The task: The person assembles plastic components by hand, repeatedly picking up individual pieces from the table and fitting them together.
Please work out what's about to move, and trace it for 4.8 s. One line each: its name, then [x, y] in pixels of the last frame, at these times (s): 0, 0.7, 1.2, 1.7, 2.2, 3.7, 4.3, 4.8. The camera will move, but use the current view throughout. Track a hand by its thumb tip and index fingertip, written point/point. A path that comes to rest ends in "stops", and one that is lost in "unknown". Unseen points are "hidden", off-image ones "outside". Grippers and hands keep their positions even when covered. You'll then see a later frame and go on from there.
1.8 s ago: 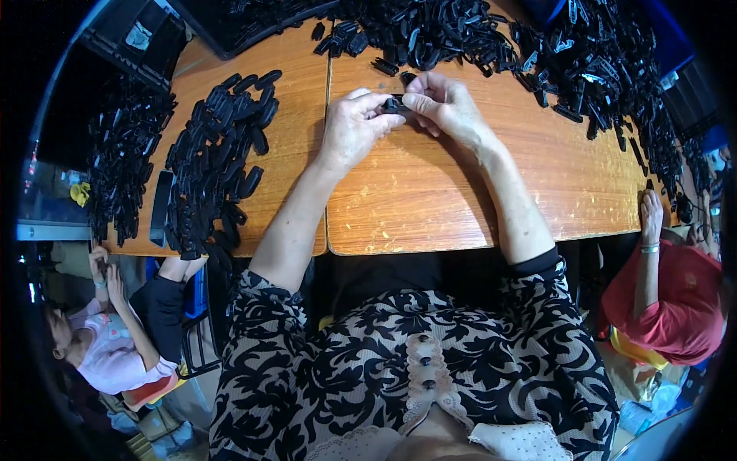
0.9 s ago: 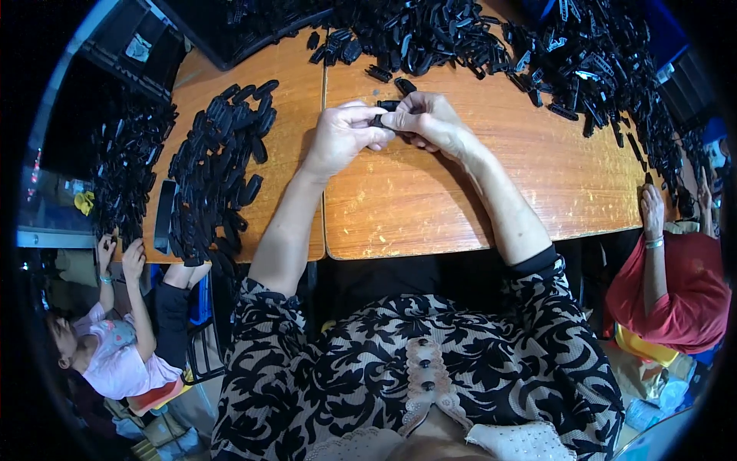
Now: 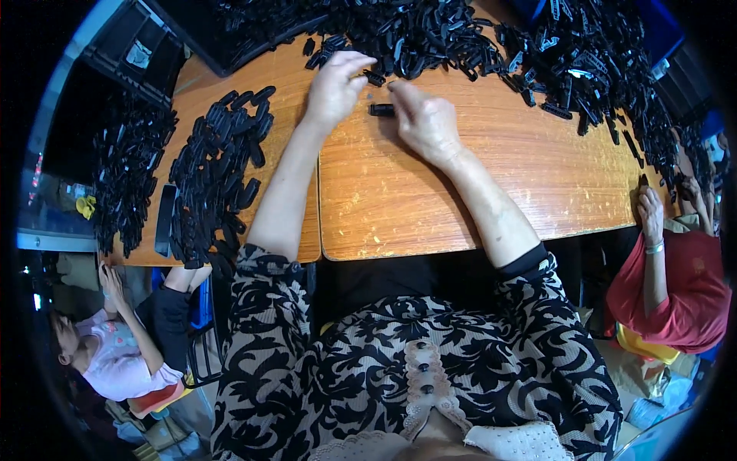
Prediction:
black plastic clip body: [356, 108] [337, 108] [344, 114] [342, 113] [356, 124] [342, 129] hidden hidden
black plastic clip body: [374, 78] [357, 92] [365, 99] [364, 100] [385, 121] [361, 94] hidden hidden
black plastic clip body: [381, 111] [381, 111] [381, 111] [381, 111] [381, 111] [381, 111] [361, 114] [365, 123]
black plastic loop piece: [391, 92] [391, 92] [391, 92] [391, 92] [391, 92] hidden hidden [382, 113]
black plastic loop piece: hidden hidden [404, 100] [408, 97] [397, 104] [366, 97] hidden hidden
left hand: [364, 79]/[371, 61] [367, 101]/[365, 92] [375, 108]/[374, 96] [374, 109]/[370, 96] [389, 136]/[389, 114] [369, 96]/[377, 91] [373, 120]/[370, 103] [385, 134]/[380, 117]
right hand: [397, 101]/[394, 89] [426, 94]/[428, 85] [419, 99]/[412, 89] [425, 108]/[404, 104] [399, 102]/[400, 107] [388, 81]/[380, 103] [396, 107]/[402, 98] [386, 110]/[387, 115]

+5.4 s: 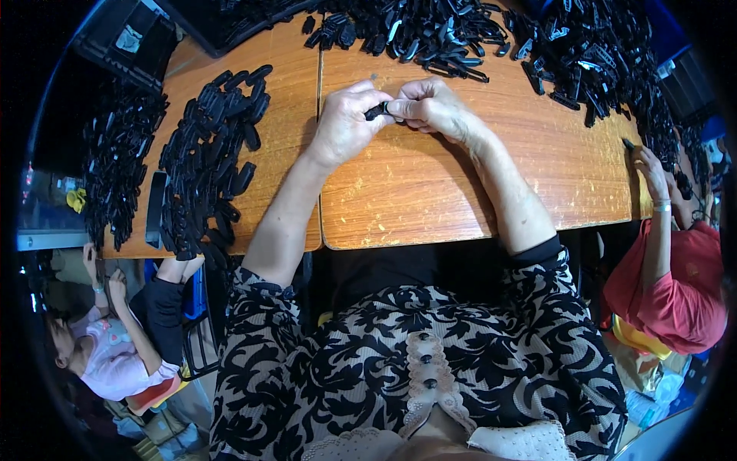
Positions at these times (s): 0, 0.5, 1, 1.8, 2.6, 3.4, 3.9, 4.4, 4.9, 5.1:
black plastic clip body: [377, 111] [363, 107] [344, 78] hidden hidden hidden hidden hidden hidden hidden
black plastic clip body: hidden hidden hidden [366, 84] [358, 100] [356, 98] hidden hidden hidden hidden
black plastic loop piece: hidden hidden hidden [398, 78] [378, 100] [368, 100] hidden hidden hidden hidden
black plastic clip body: hidden hidden hidden hidden [400, 80] [400, 80] [400, 80] [369, 79] [378, 86] [389, 92]
black plastic loop piece: hidden hidden hidden hidden hidden hidden hidden [425, 98] [405, 92] [396, 85]
left hand: [393, 119]/[392, 102] [386, 122]/[392, 101] [336, 68]/[343, 66] [352, 83]/[352, 74] [382, 112]/[376, 94] [381, 117]/[384, 96] [325, 88]/[321, 70] [367, 89]/[371, 69] [379, 101]/[382, 81] [389, 106]/[390, 85]
right hand: [385, 106]/[397, 118] [379, 109]/[385, 120] [418, 73]/[428, 69] [400, 84]/[404, 87] [383, 97]/[389, 112] [377, 97]/[386, 121] [446, 77]/[445, 66] [433, 95]/[410, 85] [412, 94]/[405, 92] [402, 79]/[405, 93]

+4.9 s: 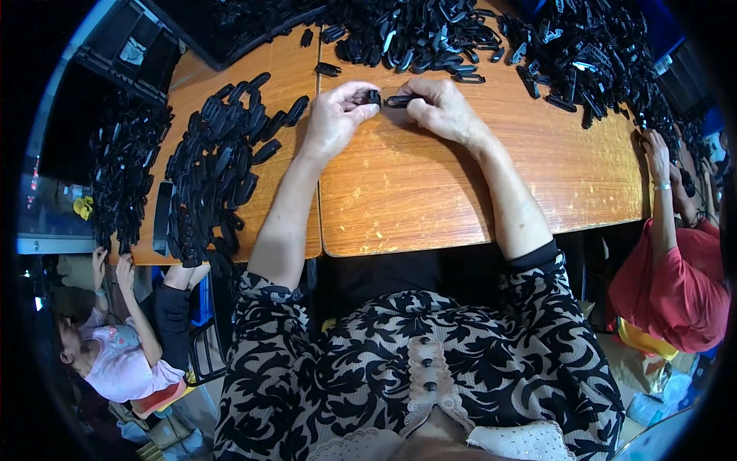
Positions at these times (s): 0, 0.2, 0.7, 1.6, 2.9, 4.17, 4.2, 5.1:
black plastic clip body: [372, 97] [383, 102] [380, 110] [391, 110] hidden hidden hidden hidden
black plastic loop piece: [401, 101] [391, 95] [386, 110] [397, 109] hidden hidden hidden hidden
black plastic clip body: [328, 69] [328, 69] [328, 69] [328, 69] [346, 85] [387, 94] [384, 92] hidden
black plastic loop piece: hidden hidden hidden hidden [394, 89] [402, 104] [397, 99] hidden
left hand: [376, 110]/[378, 91] [385, 115]/[386, 94] [385, 119]/[391, 102] [388, 119]/[397, 96] [350, 90]/[340, 79] [395, 112]/[398, 90] [393, 110]/[396, 88] [320, 36]/[313, 33]
right hand: [407, 103]/[401, 101] [397, 88]/[400, 102] [390, 107]/[406, 121] [396, 103]/[388, 113] [403, 91]/[392, 93] [392, 85]/[388, 98] [391, 84]/[389, 99] [407, 98]/[402, 81]

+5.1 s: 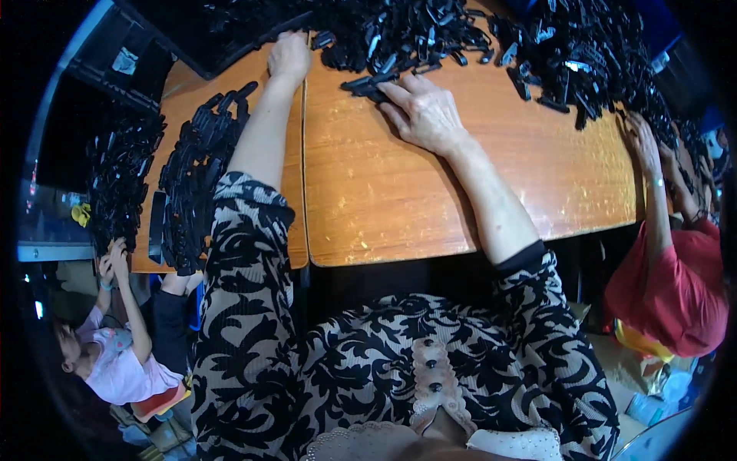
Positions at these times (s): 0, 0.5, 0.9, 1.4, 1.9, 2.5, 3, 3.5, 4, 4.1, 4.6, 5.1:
black plastic clip body: hidden [341, 98] [347, 115] [360, 121] [361, 124] [320, 124] [320, 114] [300, 123] hidden hidden hidden hidden
left hand: [306, 44]/[299, 41] [340, 99]/[346, 84] [341, 116]/[349, 101] [354, 121]/[362, 110] [347, 126]/[358, 117] [340, 123]/[347, 118] [340, 114]/[340, 104] [307, 88]/[316, 79] [337, 86]/[341, 70] [339, 93]/[341, 81] [338, 103]/[326, 101] [346, 110]/[338, 96]
right hand: [391, 105]/[386, 87] [372, 122]/[362, 111] [383, 127]/[363, 116] [375, 100]/[374, 107] [363, 121]/[366, 132] [345, 122]/[358, 131] [342, 116]/[353, 131] [380, 92]/[389, 87] [377, 100]/[381, 86] [375, 103]/[382, 92] [374, 107]/[387, 95] [376, 111]/[382, 106]

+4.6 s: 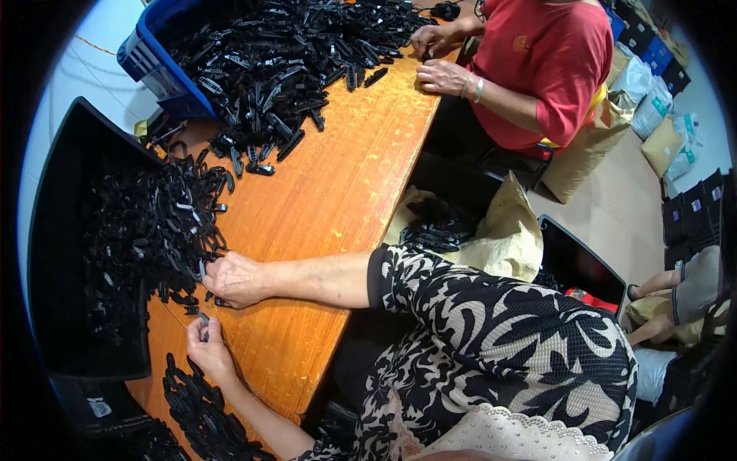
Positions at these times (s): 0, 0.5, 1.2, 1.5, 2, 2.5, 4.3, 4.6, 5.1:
black plastic clip body: hidden hidden hidden hidden hidden [209, 318] [220, 328] [221, 334] hidden
left hand: [209, 318]/[205, 323] [217, 316]/[206, 312] [214, 313]/[209, 314] [213, 312]/[207, 314] [193, 307]/[184, 289] [213, 325]/[205, 319] [219, 332]/[217, 321] [232, 338]/[217, 319] [198, 364]/[190, 364]
right hand: [225, 296]/[220, 282] [229, 295]/[228, 288] [215, 272]/[219, 264] [222, 285]/[222, 276] [218, 285]/[215, 279] [231, 310]/[229, 304] [216, 331]/[236, 328] [218, 331]/[238, 327] [225, 300]/[223, 289]

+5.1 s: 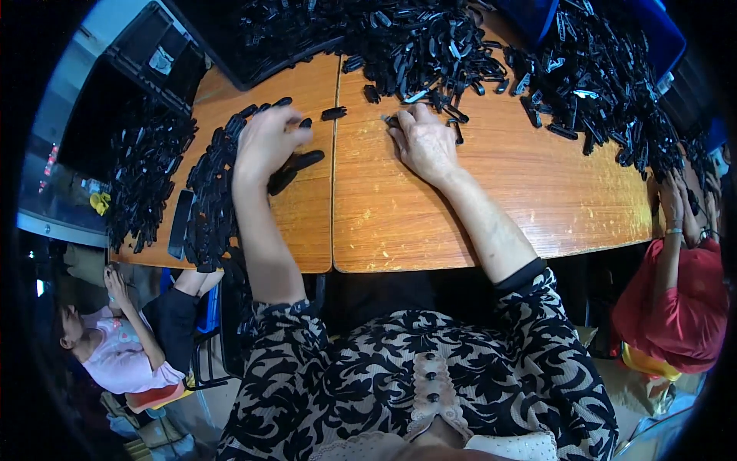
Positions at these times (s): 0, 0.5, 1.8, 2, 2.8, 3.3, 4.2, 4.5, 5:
black plastic clip body: [334, 113] [376, 104] hidden hidden hidden hidden hidden hidden hidden
black plastic clip body: hidden hidden hidden hidden hidden [338, 110] [390, 136] stops
black plastic loop piece: hidden hidden hidden hidden hidden hidden [399, 128] [416, 126] [402, 134]
left hand: [310, 134]/[299, 125] [382, 110]/[377, 90] [373, 144]/[377, 130] [367, 141]/[375, 126] [348, 103]/[357, 93] [345, 112]/[340, 96] [384, 137]/[393, 127] stops
right hand: [396, 131]/[405, 124] [401, 121]/[411, 127] [378, 136]/[388, 146] [376, 137]/[387, 151] [395, 115]/[415, 124] [392, 140]/[401, 136] [396, 134]/[399, 140] [406, 131]/[403, 118] [402, 130]/[406, 141]

